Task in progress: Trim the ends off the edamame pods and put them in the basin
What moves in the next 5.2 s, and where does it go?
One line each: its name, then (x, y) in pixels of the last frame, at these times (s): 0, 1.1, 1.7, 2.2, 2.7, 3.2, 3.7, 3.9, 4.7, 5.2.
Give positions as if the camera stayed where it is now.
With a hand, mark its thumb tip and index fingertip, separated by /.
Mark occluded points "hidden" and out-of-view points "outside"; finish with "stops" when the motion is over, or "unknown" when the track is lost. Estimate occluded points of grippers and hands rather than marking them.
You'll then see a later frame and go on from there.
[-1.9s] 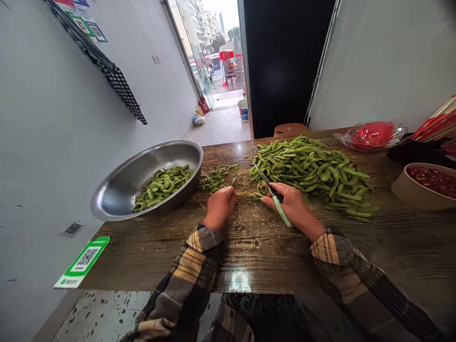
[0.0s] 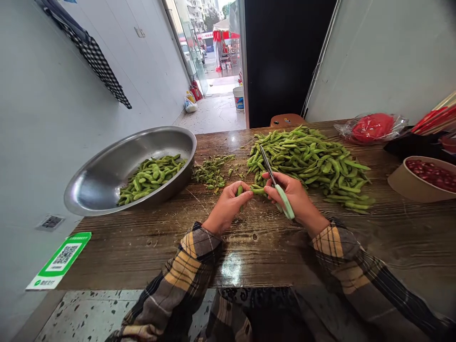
green-handled scissors: (276, 185) (278, 187) (271, 191) (273, 192) (278, 187) (271, 189) (268, 191) (268, 192) (264, 198) (266, 197)
handful of edamame pods: (239, 191) (236, 188) (241, 190) (230, 186) (233, 189) (235, 189) (239, 191) (237, 191) (236, 192) (229, 189)
green edamame pod: (257, 191) (259, 188) (256, 187) (242, 182) (245, 183) (250, 186) (259, 187) (258, 187) (250, 186) (244, 184)
left hand: (254, 193)/(249, 196) (253, 189)/(253, 187) (257, 190)/(258, 191) (247, 186)/(244, 191) (251, 190)/(246, 193) (251, 189)/(254, 189) (258, 191)/(259, 191) (256, 189)/(257, 190) (256, 191)/(252, 194) (250, 187)/(247, 188)
right hand: (263, 188)/(262, 178) (265, 183)/(265, 177) (258, 189)/(256, 184) (263, 202)/(261, 181) (266, 194)/(268, 175) (258, 193)/(256, 182) (255, 197)/(253, 186) (255, 197)/(252, 189) (255, 200)/(252, 185) (255, 206)/(255, 186)

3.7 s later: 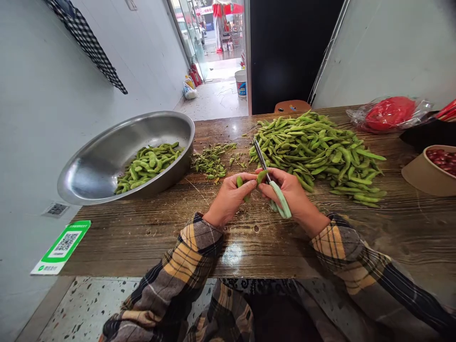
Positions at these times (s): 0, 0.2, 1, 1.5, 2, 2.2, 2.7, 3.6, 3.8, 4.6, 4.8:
green-handled scissors: (271, 181) (271, 182) (266, 189) (268, 188) (269, 190) (269, 190) (267, 189) (267, 189) (267, 189) (276, 183) (276, 182)
handful of edamame pods: (239, 181) (237, 181) (236, 182) (229, 179) (231, 180) (229, 178) (221, 178) (229, 181) (229, 182) (228, 184) (221, 178)
green edamame pod: (261, 177) (260, 177) (251, 176) (244, 174) (247, 176) (245, 175) (236, 172) (245, 178) (246, 178) (237, 175) (235, 171)
left hand: (260, 181)/(261, 181) (258, 179)/(259, 180) (258, 182)/(253, 184) (251, 177)/(249, 178) (254, 181)/(251, 183) (251, 178)/(247, 180) (241, 172)/(238, 172) (245, 174)/(241, 175) (246, 174)/(242, 175) (239, 173)/(236, 174) (234, 163)/(229, 170)
right hand: (257, 187)/(255, 176) (257, 188)/(254, 179) (257, 191)/(254, 175) (257, 197)/(256, 175) (256, 197)/(255, 181) (257, 197)/(255, 181) (256, 197)/(257, 177) (254, 200)/(255, 178) (254, 200)/(254, 179) (261, 182)/(262, 170) (262, 183)/(263, 171)

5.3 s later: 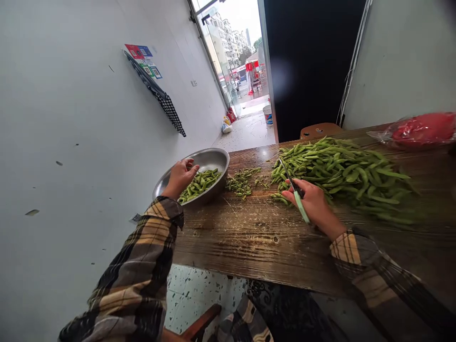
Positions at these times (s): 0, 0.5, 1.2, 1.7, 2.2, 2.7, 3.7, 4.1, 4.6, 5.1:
green-handled scissors: (295, 192) (307, 181) (302, 183) (287, 199) (283, 206) (284, 207) (291, 203) (283, 201) (285, 202) (291, 198)
left hand: (199, 166)/(194, 160) (276, 191)/(280, 191) (271, 192)/(269, 192) (261, 190)/(263, 190) (266, 196)/(270, 197) (266, 198)/(268, 199) (258, 191)/(257, 189) (260, 192)/(258, 190) (264, 193)/(265, 192) (261, 192)/(262, 193)
right hand: (282, 191)/(284, 184) (294, 179)/(295, 173) (289, 182)/(290, 176) (277, 210)/(276, 193) (274, 218)/(271, 198) (276, 217)/(271, 200) (279, 207)/(278, 192) (275, 211)/(274, 193) (275, 209)/(276, 193) (279, 202)/(280, 190)

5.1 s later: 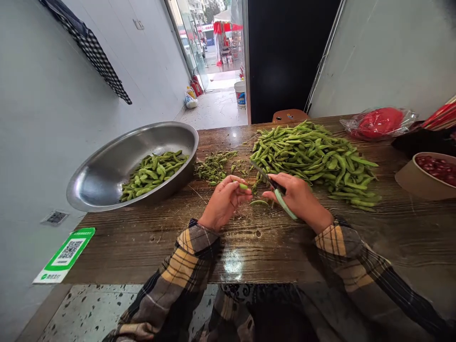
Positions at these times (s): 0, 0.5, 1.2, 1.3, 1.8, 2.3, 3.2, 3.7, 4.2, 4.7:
green-handled scissors: (276, 190) (276, 188) (268, 197) (267, 197) (266, 197) (266, 196) (268, 193) (271, 194) (293, 176) (289, 174)
handful of edamame pods: (244, 186) hidden hidden hidden hidden hidden (239, 180) (245, 182) (233, 188) hidden
left hand: (243, 184)/(244, 185) (256, 202)/(257, 203) (253, 189)/(254, 189) (254, 191)/(256, 190) (254, 190)/(253, 190) (254, 191)/(255, 191) (242, 182)/(234, 180) (247, 185)/(239, 184) (235, 178)/(235, 178) (277, 192)/(272, 191)
right hand: (264, 195)/(264, 181) (264, 193)/(265, 178) (260, 207)/(257, 186) (259, 208)/(256, 187) (259, 211)/(255, 188) (258, 208)/(255, 188) (259, 202)/(259, 182) (259, 200)/(259, 186) (278, 174)/(280, 163) (277, 173)/(277, 163)

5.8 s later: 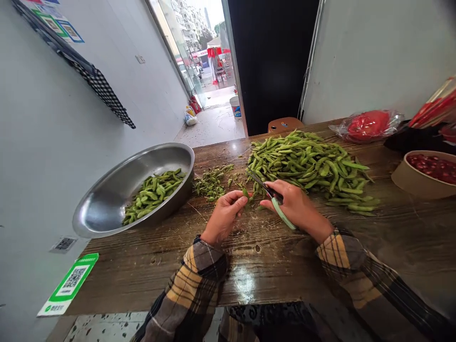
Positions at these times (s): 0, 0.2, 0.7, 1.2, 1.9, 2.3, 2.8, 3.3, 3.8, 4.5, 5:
green-handled scissors: (273, 199) (267, 203) (266, 208) (268, 208) (268, 204) (269, 205) (285, 186) (280, 187) (268, 206) stops
handful of edamame pods: (245, 194) (243, 196) hidden hidden (234, 197) (231, 203) (243, 197) (243, 197) (232, 198) (234, 199) (230, 205)
left hand: (250, 197)/(250, 198) (248, 197)/(243, 199) (254, 200)/(252, 199) (252, 202)/(250, 202) (239, 193)/(236, 194) (237, 193)/(234, 194) (259, 199)/(255, 199) (259, 198)/(255, 198) (249, 195)/(246, 196) (251, 198)/(249, 202) (243, 193)/(238, 192)
right hand: (261, 202)/(261, 187) (259, 212)/(256, 194) (256, 218)/(254, 199) (261, 217)/(257, 203) (258, 214)/(257, 193) (259, 212)/(257, 197) (271, 185)/(271, 175) (267, 189)/(267, 178) (259, 216)/(256, 196) (260, 217)/(257, 201) (259, 216)/(256, 195)

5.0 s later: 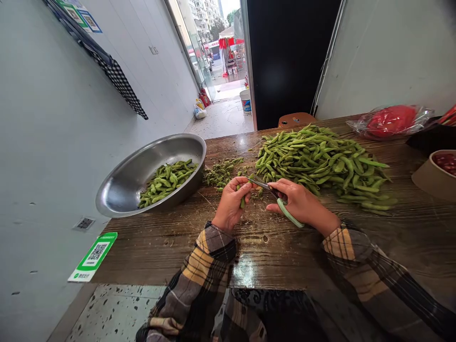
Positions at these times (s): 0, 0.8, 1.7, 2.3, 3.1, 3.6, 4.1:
green-handled scissors: (278, 199) (293, 181) (293, 179) (290, 183) (288, 186) (282, 190) (281, 191)
left hand: (254, 184)/(249, 183) (251, 183)/(250, 186) (256, 183)/(258, 179) (243, 190)/(244, 190) (238, 196)/(239, 195) (257, 198)/(256, 200) (260, 204)/(262, 207)
right hand: (268, 208)/(266, 188) (278, 185)/(278, 174) (280, 180)/(280, 171) (278, 184)/(277, 174) (275, 188)/(275, 178) (270, 193)/(267, 182) (274, 194)/(267, 187)

